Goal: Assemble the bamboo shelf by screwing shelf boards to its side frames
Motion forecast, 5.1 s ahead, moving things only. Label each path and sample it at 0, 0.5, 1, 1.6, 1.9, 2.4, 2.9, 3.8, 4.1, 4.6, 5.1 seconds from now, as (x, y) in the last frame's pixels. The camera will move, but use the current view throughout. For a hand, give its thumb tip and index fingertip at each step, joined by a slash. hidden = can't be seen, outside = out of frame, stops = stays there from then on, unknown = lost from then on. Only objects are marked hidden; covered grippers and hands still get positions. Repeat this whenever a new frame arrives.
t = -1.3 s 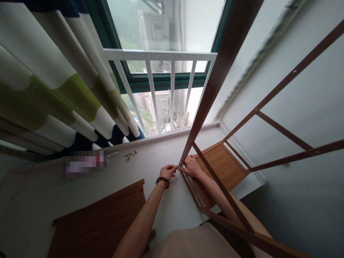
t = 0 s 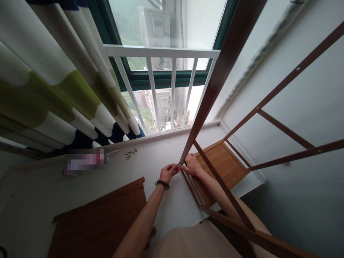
small metal hex key: (178, 166) (177, 162) (178, 166) (179, 167) (178, 167) (177, 163) (173, 164) (170, 168) (169, 164) (169, 161) (170, 164)
left hand: (176, 164)/(178, 166) (178, 163)/(177, 164) (178, 166)/(177, 164) (180, 166)/(178, 164) (180, 167)/(178, 165) (179, 163)/(177, 163) (179, 168)/(177, 172) (173, 166)/(172, 165) (172, 164)/(171, 167) (170, 164)/(169, 162) (168, 164)/(170, 164)

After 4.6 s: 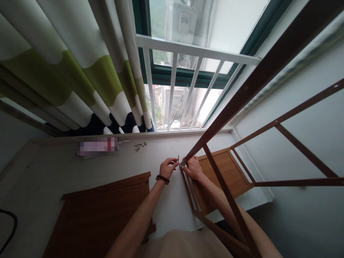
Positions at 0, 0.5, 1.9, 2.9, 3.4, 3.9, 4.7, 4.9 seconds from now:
small metal hex key: (178, 160) (179, 164) (179, 164) (182, 172) stops
left hand: (179, 163)/(178, 161) (178, 163)/(179, 163) (183, 169)/(180, 164) (184, 170)/(181, 168) (183, 166)/(180, 165) (182, 173)/(183, 170) (173, 165)/(177, 165) (173, 162)/(176, 164)
right hand: (184, 165)/(183, 163) (182, 165)/(183, 163) (185, 173)/(185, 168) stops

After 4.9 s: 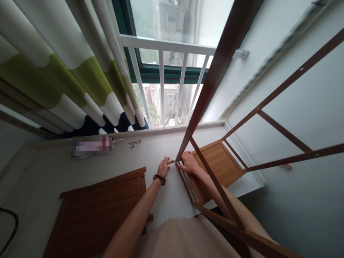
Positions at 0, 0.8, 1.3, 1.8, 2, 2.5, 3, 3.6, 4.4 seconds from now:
left hand: (166, 156)/(171, 158) (167, 156)/(172, 156) (166, 156)/(171, 156) (174, 161)/(176, 164) (168, 158)/(171, 157) (165, 155)/(170, 157) (167, 157)/(171, 156) (164, 158)/(171, 159) (163, 157)/(170, 157)

